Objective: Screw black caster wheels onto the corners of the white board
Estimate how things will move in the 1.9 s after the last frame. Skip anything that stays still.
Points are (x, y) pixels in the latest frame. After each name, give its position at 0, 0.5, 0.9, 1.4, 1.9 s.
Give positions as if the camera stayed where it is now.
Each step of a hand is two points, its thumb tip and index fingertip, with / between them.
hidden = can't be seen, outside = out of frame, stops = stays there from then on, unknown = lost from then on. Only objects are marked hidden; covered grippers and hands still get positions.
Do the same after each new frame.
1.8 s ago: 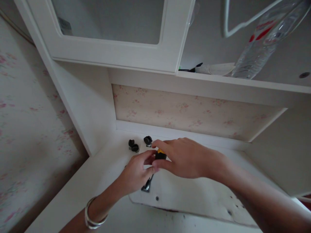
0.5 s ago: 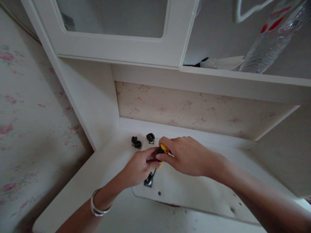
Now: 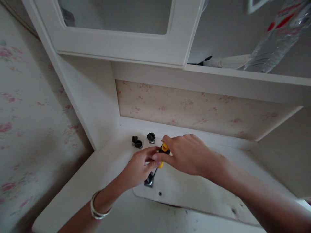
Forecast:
left hand: (161, 162)/(164, 158) (134, 162)/(134, 161) (133, 177)/(136, 173) (135, 176)/(138, 172) (135, 176)/(138, 173)
right hand: (156, 153)/(167, 148) (160, 157)/(159, 147) (156, 156)/(160, 149) (159, 156)/(169, 151) (157, 161)/(162, 151)

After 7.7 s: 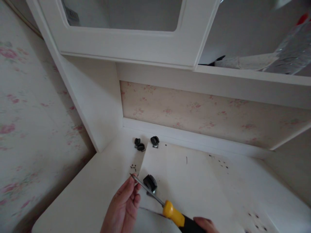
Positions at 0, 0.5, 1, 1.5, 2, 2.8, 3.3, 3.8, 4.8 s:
yellow and black screwdriver: hidden hidden (202, 184) (164, 163) (148, 163) (144, 162) (142, 162) (143, 162) (147, 160)
black caster wheel: (150, 184) (150, 184) (155, 189) stops
small dark screw: (131, 175) (143, 168) (154, 161) (144, 180) (139, 185) hidden hidden hidden hidden
left hand: (136, 183)/(134, 177) (146, 193)/(146, 192) (141, 178)/(144, 177) (135, 189)/(136, 185) (135, 190)/(136, 185) (135, 189)/(136, 185) (134, 186)/(134, 182) (146, 166)/(144, 159) (150, 167)/(150, 154)

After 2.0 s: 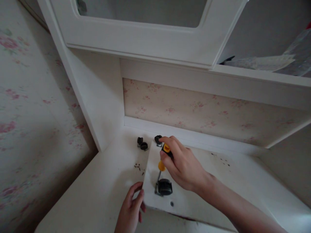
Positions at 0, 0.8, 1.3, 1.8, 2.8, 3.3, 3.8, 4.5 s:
yellow and black screwdriver: (163, 162) (158, 161) (157, 162) (156, 161) (161, 160) (163, 162) stops
left hand: (144, 189)/(142, 184) (145, 189)/(143, 185) (144, 186)/(141, 182) (158, 166)/(155, 158) (163, 167)/(161, 153) (165, 172)/(161, 160) (164, 166)/(162, 156) (166, 169)/(162, 158)
right hand: (164, 152)/(158, 142) (157, 157)/(150, 147) (152, 155)/(152, 148) (145, 155)/(156, 153) (158, 154)/(162, 152) (156, 151)/(172, 153) (158, 155)/(165, 151) (158, 151)/(171, 150)

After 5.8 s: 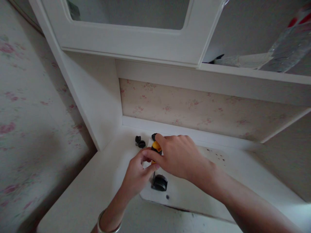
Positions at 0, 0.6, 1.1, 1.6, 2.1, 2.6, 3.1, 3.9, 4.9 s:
yellow and black screwdriver: (156, 155) (155, 158) (157, 158) (158, 157) (157, 155) (156, 155) (153, 155) (162, 161) (184, 152)
left hand: (158, 162)/(155, 154) (158, 165)/(157, 153) (159, 165)/(157, 154) (159, 165)/(159, 162) (160, 165)/(161, 161) (155, 163)/(154, 161) (155, 163)/(152, 160) (163, 168)/(164, 164) (132, 161)/(137, 158)
right hand: (148, 149)/(160, 146) (149, 151)/(160, 148) (150, 151)/(160, 149) (153, 155)/(150, 143) (157, 156)/(152, 138) (153, 156)/(151, 140) (164, 153)/(159, 136) (202, 154)/(189, 142) (193, 152)/(197, 140)

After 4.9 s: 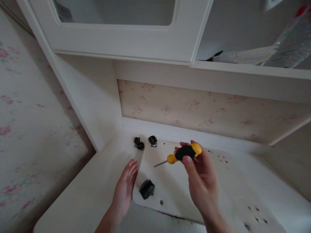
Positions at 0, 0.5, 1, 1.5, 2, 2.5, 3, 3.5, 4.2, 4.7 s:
yellow and black screwdriver: (177, 157) (152, 166) (142, 167) (141, 168) (141, 166) (143, 166) (137, 172) (141, 169) (146, 165) (146, 164)
black caster wheel: (147, 189) (147, 189) (144, 190) (152, 185) (155, 188) stops
right hand: (187, 157)/(192, 143) (158, 168)/(155, 147) (153, 165)/(147, 144) (145, 168)/(142, 150) (144, 168)/(141, 150) (146, 166)/(143, 150) (138, 175)/(136, 159) (141, 171)/(141, 157) (149, 163)/(149, 149) (150, 160)/(151, 147)

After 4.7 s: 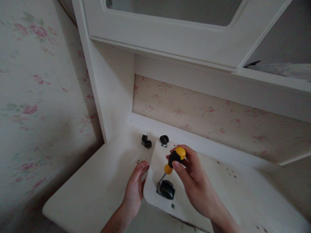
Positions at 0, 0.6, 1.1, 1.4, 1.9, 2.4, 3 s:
yellow and black screwdriver: (171, 165) (169, 166) (171, 168) (170, 169) (171, 171) (172, 164) (175, 166)
left hand: (143, 164)/(146, 163) (144, 164)/(147, 163) (146, 165)/(149, 163) (148, 165)/(150, 164) (149, 164)/(151, 163) (151, 163)/(153, 162) (153, 162)/(155, 161)
right hand: (176, 162)/(176, 149) (174, 166)/(174, 148) (171, 168)/(170, 151) (173, 168)/(163, 150) (171, 172)/(166, 158) (168, 168)/(171, 152) (176, 168)/(173, 150)

